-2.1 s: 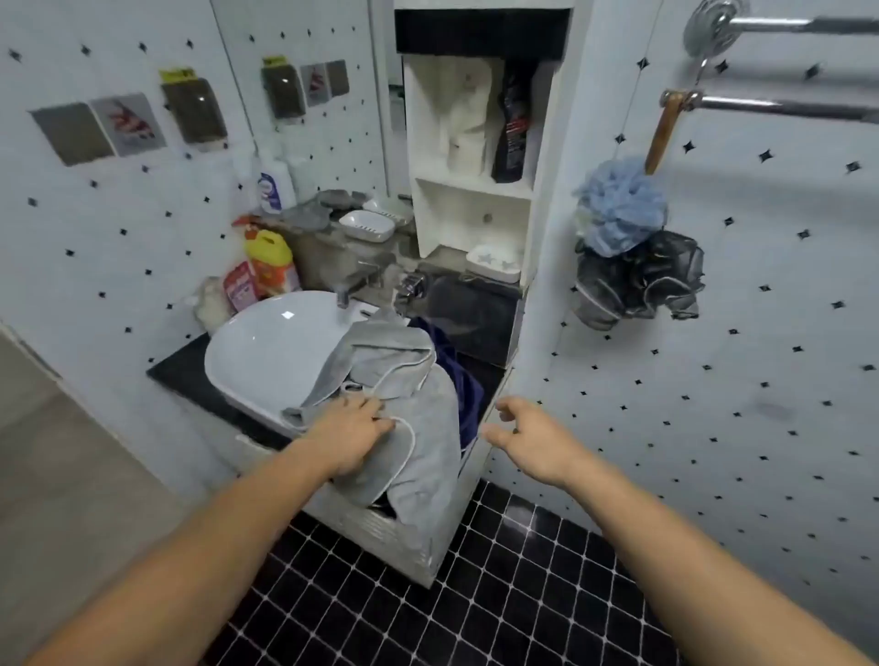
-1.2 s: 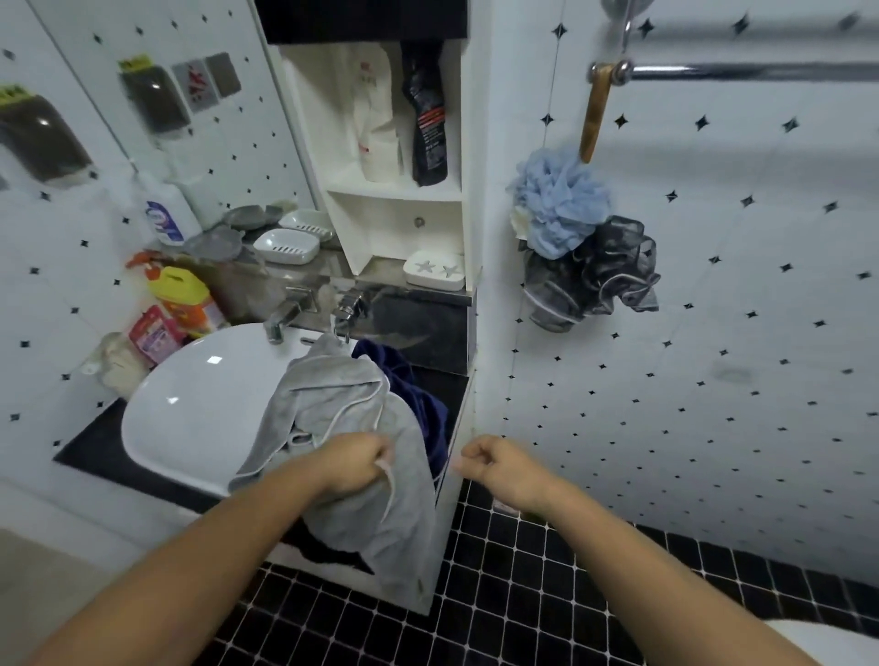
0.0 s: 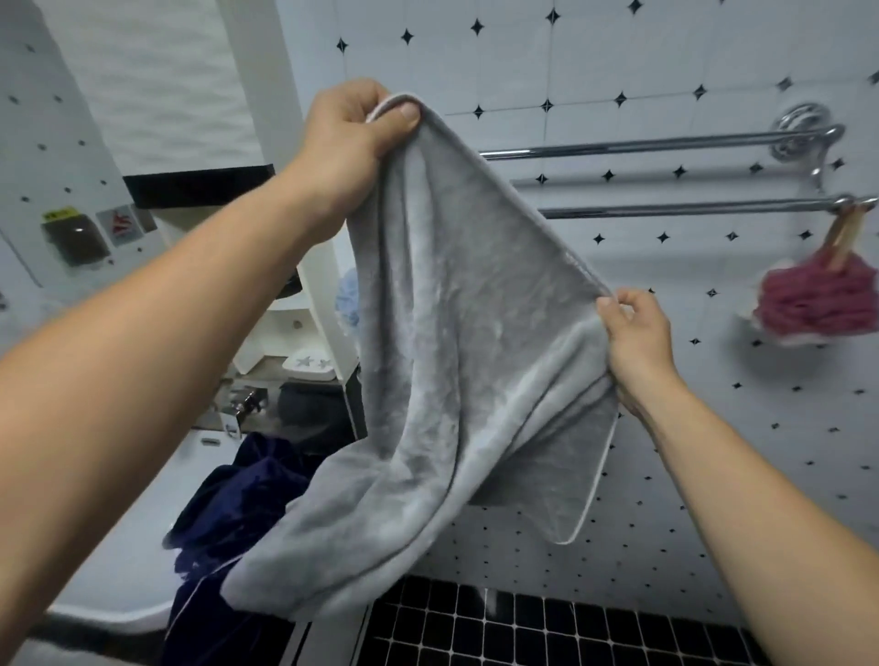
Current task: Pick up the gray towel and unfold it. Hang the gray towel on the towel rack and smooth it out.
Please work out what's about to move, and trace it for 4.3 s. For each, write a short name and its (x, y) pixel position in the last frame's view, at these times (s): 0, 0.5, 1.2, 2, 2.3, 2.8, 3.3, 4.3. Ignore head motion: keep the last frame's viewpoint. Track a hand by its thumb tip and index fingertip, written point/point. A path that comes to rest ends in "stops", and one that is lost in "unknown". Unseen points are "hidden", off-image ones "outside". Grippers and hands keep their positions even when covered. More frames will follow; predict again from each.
gray towel: (446, 378) (536, 416) (540, 492) (515, 495) (541, 494) (520, 499) (496, 469) (527, 465)
left hand: (414, 113)/(400, 127) (393, 132)/(379, 149) (541, 354)/(554, 369) (545, 362)/(549, 379) (540, 351)/(540, 363) (525, 368)/(527, 376) (454, 293)/(468, 296) (442, 305)/(453, 307)
right hand: (599, 298)/(601, 299) (609, 411)/(634, 414) (567, 309)/(568, 292) (543, 383)/(536, 374) (534, 376)/(555, 366) (518, 371)/(542, 366) (600, 505)/(607, 499) (711, 420)/(722, 425)

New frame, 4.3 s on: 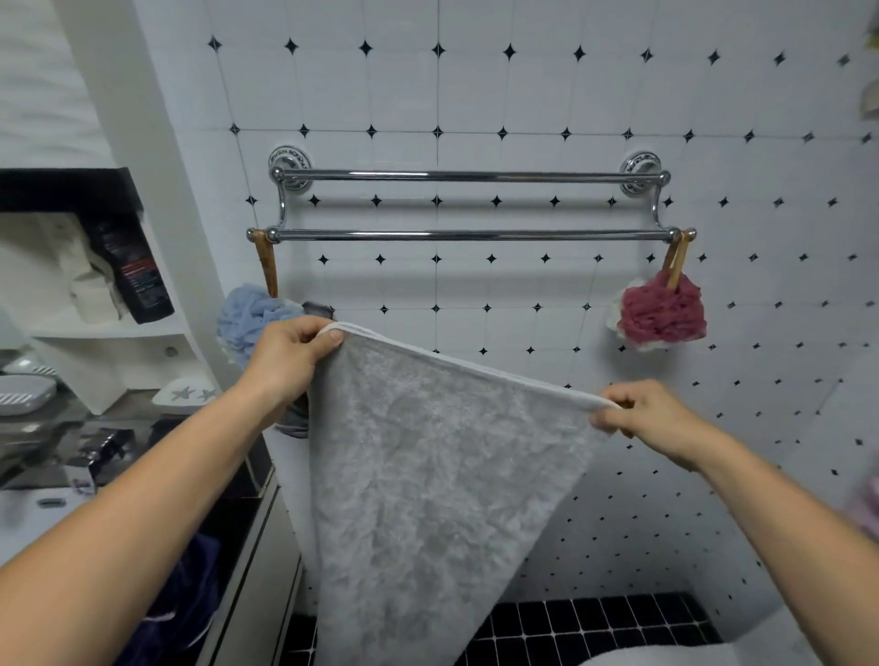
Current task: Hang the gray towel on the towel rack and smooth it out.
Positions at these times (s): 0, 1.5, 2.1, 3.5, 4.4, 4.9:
gray towel: (433, 488) (456, 285) (473, 219) (473, 221) (471, 282) (468, 305)
left hand: (338, 328)/(350, 330) (375, 204)/(374, 190) (359, 168)/(371, 160) (388, 166)/(393, 194) (389, 343)/(397, 365) (392, 454)/(395, 480)
right hand: (590, 423)/(599, 428) (563, 208)/(568, 202) (601, 152)/(581, 159) (582, 193)/(570, 215) (553, 342)/(559, 368) (557, 450)/(561, 485)

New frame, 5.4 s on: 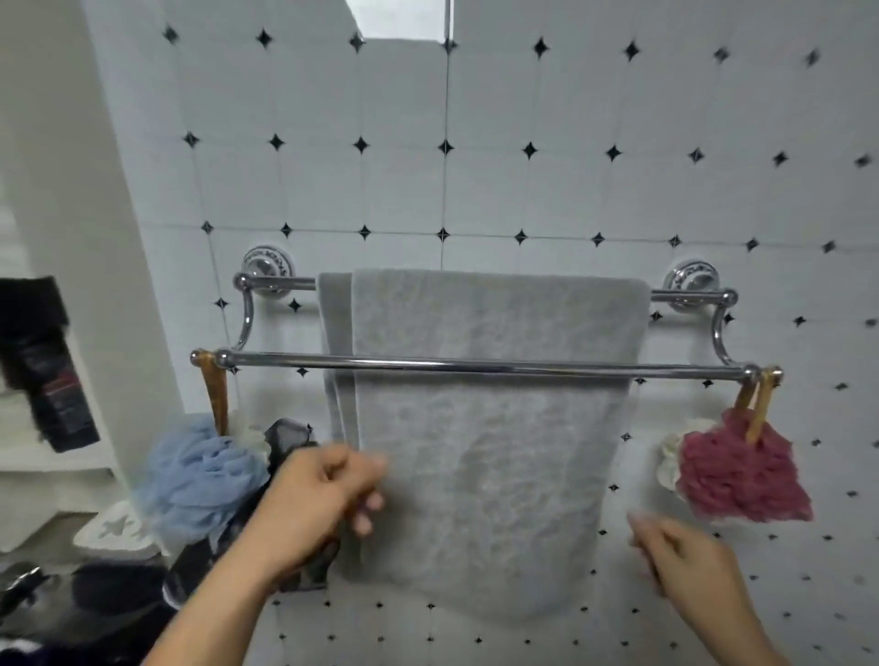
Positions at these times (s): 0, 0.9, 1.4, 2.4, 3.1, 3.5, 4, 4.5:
gray towel: (481, 439) (486, 440) (490, 434) (502, 449) (500, 430) (479, 433) (463, 433) (485, 425)
left hand: (384, 462)/(371, 491) (335, 257)/(320, 253) (318, 277)/(310, 286) (348, 281)/(344, 280) (357, 275)/(334, 292) (311, 258)/(293, 277) (322, 277)/(300, 296) (338, 282)/(328, 290)
right hand: (629, 510)/(634, 559) (633, 302)/(661, 298) (622, 300)/(641, 295) (646, 306)/(672, 302) (617, 284)/(626, 284) (610, 300)/(643, 288) (593, 292)/(611, 300) (623, 296)/(647, 297)

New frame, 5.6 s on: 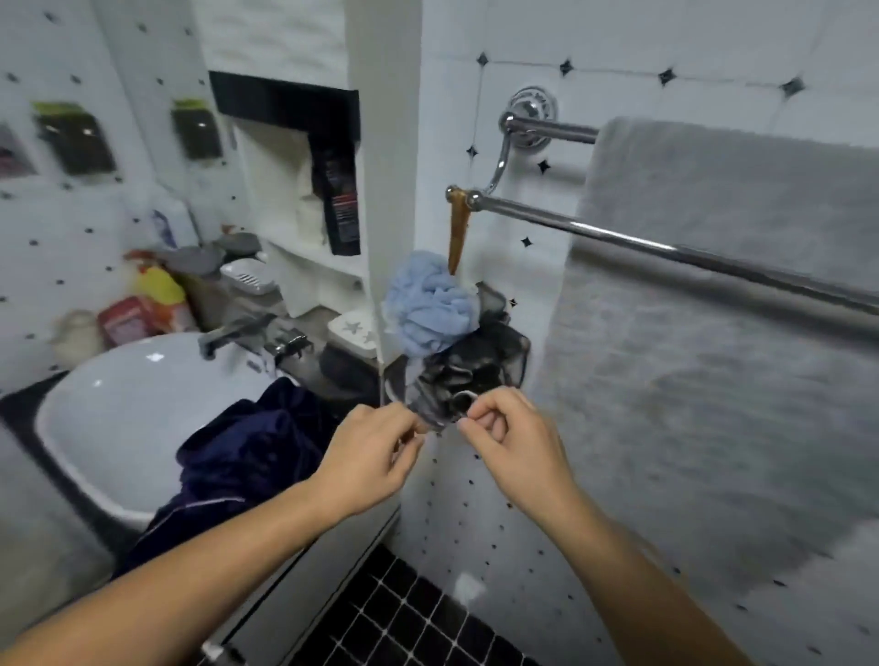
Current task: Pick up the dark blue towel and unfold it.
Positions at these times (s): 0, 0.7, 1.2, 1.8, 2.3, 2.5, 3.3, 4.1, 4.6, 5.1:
dark blue towel: (247, 460) (187, 461) (130, 448) outside outside outside outside outside (606, 664) outside
left hand: (417, 443)/(419, 440) (187, 515)/(192, 499) (256, 408)/(254, 412) (443, 427)/(461, 422) (649, 467)/(677, 488) (637, 425)/(678, 442) (754, 452)/(771, 465) (725, 428)/(718, 434) (663, 265)/(656, 283) (730, 598)/(747, 612)
right hand: (462, 423)/(472, 424) (228, 514)/(248, 485) (268, 425)/(253, 422) (533, 474)/(524, 464) (692, 575)/(670, 544) outside (792, 582)/(806, 551) (677, 537)/(719, 524) outside (761, 553)/(738, 554)

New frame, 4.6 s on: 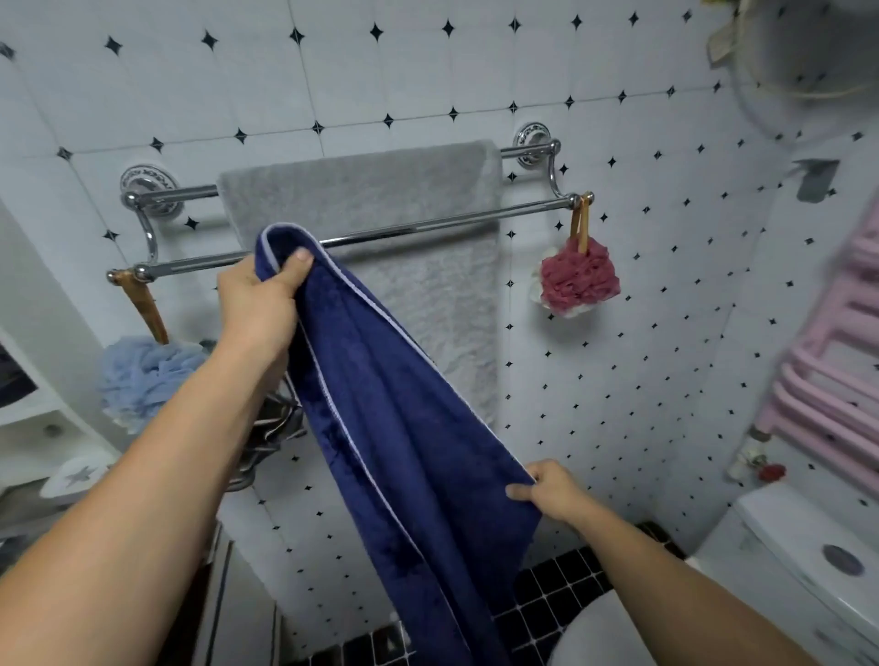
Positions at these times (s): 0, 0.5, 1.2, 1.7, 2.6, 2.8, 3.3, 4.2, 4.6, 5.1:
dark blue towel: (405, 460) (444, 500) (447, 485) (446, 508) (422, 535) (410, 528) (337, 509) (342, 535) (394, 538) (412, 555)
left hand: (304, 251)/(306, 262) (444, 393)/(453, 392) (353, 365)/(357, 367) (388, 388)/(396, 382) (393, 422)/(410, 397) (377, 421)/(399, 402) (254, 388)/(266, 378) (230, 392)/(254, 379) (235, 448)/(262, 426) (223, 518)/(238, 501)
right hand: (508, 497)/(516, 501) (444, 364)/(435, 371) (511, 391)/(514, 385) (431, 423)/(405, 390) (372, 400)/(382, 410) (384, 441)/(410, 439) (486, 447)/(499, 455) (452, 557)/(467, 533) (496, 428)/(508, 398) (520, 447)/(524, 420)

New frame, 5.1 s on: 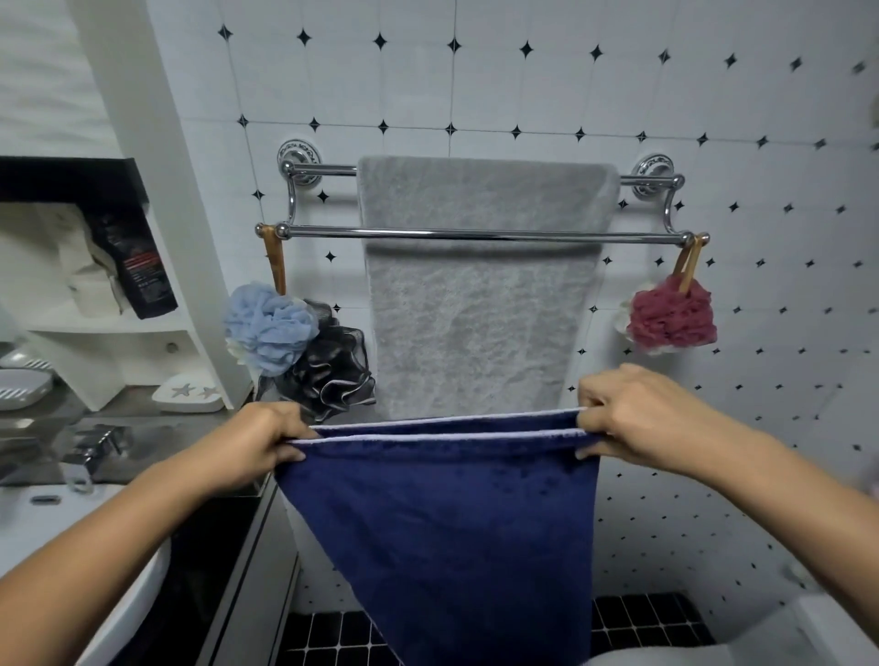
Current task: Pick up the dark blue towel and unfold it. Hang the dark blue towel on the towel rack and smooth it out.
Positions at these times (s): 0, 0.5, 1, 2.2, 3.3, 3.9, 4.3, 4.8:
dark blue towel: (460, 536) (456, 526) (457, 544) (434, 520) (458, 443) (470, 336) (483, 305) (476, 318)
left hand: (302, 455)/(317, 444) (313, 423)/(309, 417) (321, 424)/(314, 417) (309, 379)/(312, 351) (348, 327)/(340, 336) (371, 258)/(372, 251) (390, 237)/(382, 215) (394, 222)/(375, 220)
right hand: (585, 465)/(596, 441) (595, 405)/(609, 373) (598, 470)/(595, 459) (563, 435)/(550, 428) (600, 327)/(594, 325) (587, 266)/(592, 262) (613, 227)/(600, 224) (590, 228)/(598, 226)

